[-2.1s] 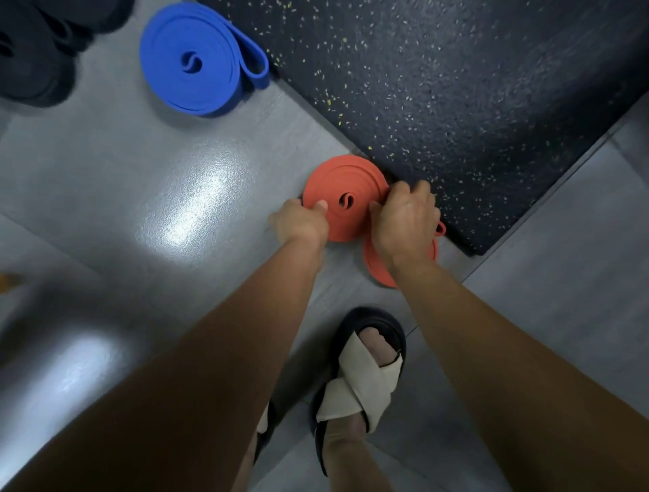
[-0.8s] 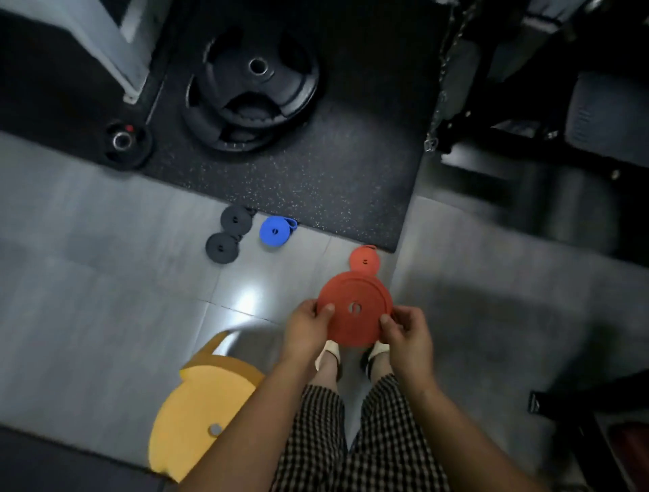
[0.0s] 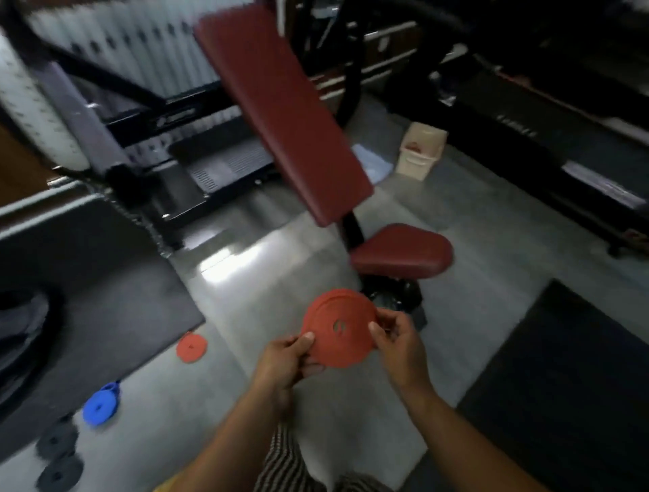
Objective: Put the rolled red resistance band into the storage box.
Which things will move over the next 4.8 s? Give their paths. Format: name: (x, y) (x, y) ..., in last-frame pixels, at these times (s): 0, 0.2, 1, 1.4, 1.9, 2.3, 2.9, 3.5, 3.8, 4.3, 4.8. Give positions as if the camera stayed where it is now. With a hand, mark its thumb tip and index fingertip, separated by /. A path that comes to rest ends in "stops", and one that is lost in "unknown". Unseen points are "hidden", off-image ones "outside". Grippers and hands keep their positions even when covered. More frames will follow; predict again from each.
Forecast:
rolled red resistance band: (340, 328) (429, 318) (579, 160) (584, 115) (549, 69) (513, 67) (459, 97) (423, 141) (416, 149) (416, 147) (418, 144)
left hand: (314, 336)/(319, 343) (395, 322)/(400, 331) (554, 167)/(561, 168) (573, 120)/(577, 122) (535, 79)/(540, 79) (505, 80)/(502, 82) (458, 108)/(455, 109) (425, 149)/(422, 151) (421, 158)/(415, 162) (419, 153)/(415, 157) (420, 149)/(413, 160)
right hand: (368, 322)/(373, 312) (453, 314)/(455, 306) (586, 176)/(586, 167) (588, 130)/(581, 125) (556, 75)/(550, 74) (518, 68)/(513, 68) (464, 95)/(460, 97) (425, 139)/(422, 139) (419, 147)/(413, 143) (419, 147)/(414, 138) (422, 145)/(414, 138)

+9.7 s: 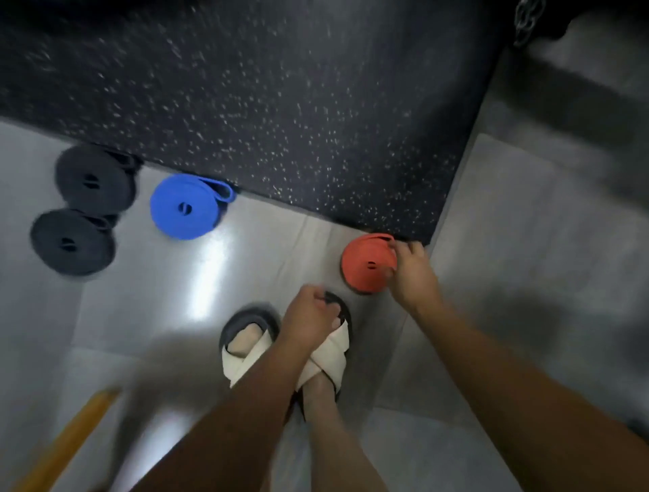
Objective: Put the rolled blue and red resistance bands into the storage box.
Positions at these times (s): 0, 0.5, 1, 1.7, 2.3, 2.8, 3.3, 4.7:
rolled red resistance band: (369, 264) (370, 264) (320, 268) (278, 252) (275, 244) (267, 256) (280, 263) hidden
rolled blue resistance band: (186, 207) (186, 207) (186, 207) (186, 207) (186, 207) (197, 205) (195, 249) hidden
left hand: (338, 302)/(331, 297) (364, 278)/(348, 274) (295, 262)/(297, 253) (250, 251)/(248, 243) (210, 226)/(146, 181) (212, 230)/(209, 176) (216, 270)/(196, 220) unknown
right hand: (383, 266)/(390, 242) (375, 262)/(392, 240) (347, 263)/(346, 272) (301, 230)/(296, 237) (293, 217)/(291, 223) (285, 230)/(284, 237) (303, 235)/(299, 244) unknown

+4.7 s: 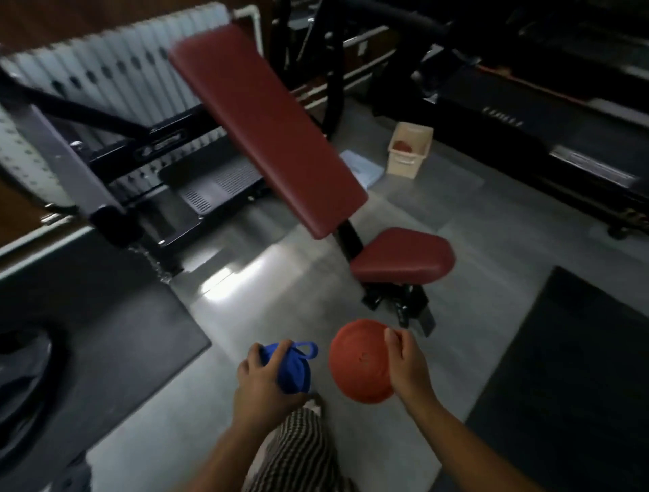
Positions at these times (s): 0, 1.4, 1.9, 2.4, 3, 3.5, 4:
rolled red resistance band: (365, 360) (578, 92) (531, 63) (485, 70) (447, 110) (421, 134) (417, 143)
rolled blue resistance band: (286, 369) (514, 121) (496, 77) (465, 82) (420, 127) (397, 161) (399, 160)
left hand: (308, 389)/(291, 337) (537, 119)/(507, 110) (511, 77)/(489, 67) (476, 78)/(455, 77) (425, 122)/(410, 127) (403, 156)/(392, 164) (405, 153)/(404, 161)
right hand: (388, 327)/(383, 336) (591, 61)/(572, 86) (536, 44)/(531, 53) (480, 57)/(480, 65) (441, 102)/(441, 106) (415, 127)/(413, 132) (412, 135)/(413, 139)

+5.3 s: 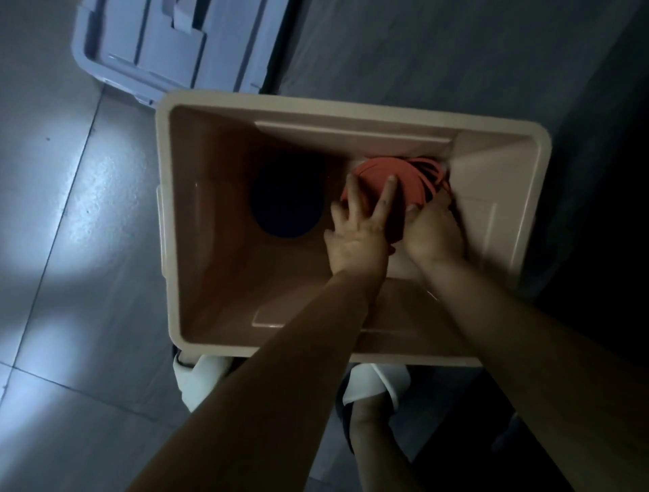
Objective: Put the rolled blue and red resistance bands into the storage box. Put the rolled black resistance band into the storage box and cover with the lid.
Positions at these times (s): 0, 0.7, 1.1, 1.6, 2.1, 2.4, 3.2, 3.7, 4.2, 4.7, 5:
left hand: (387, 232)/(392, 169) (362, 292)/(357, 204) unknown
right hand: (418, 202)/(447, 186) (434, 293)/(425, 295) outside unknown

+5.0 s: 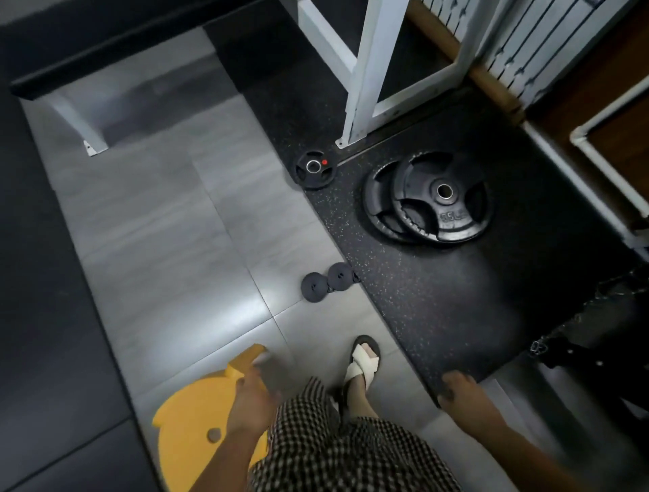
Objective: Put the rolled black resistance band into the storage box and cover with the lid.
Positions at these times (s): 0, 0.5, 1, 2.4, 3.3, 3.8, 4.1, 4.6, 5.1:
rolled black resistance band: (314, 287) (314, 287) (314, 287) (308, 294) (399, 294) outside outside hidden hidden
rolled black resistance band: (341, 276) (341, 276) (341, 276) (348, 291) (484, 414) outside hidden hidden hidden
left hand: (277, 390)/(260, 365) (310, 312)/(293, 305) (328, 300)/(323, 270) (318, 308)/(321, 288) (397, 342)/(436, 309) outside outside unknown
right hand: (438, 394)/(443, 379) (363, 320)/(369, 311) (334, 292)/(340, 263) (337, 304)/(343, 276) (437, 403)/(517, 371) outside unknown

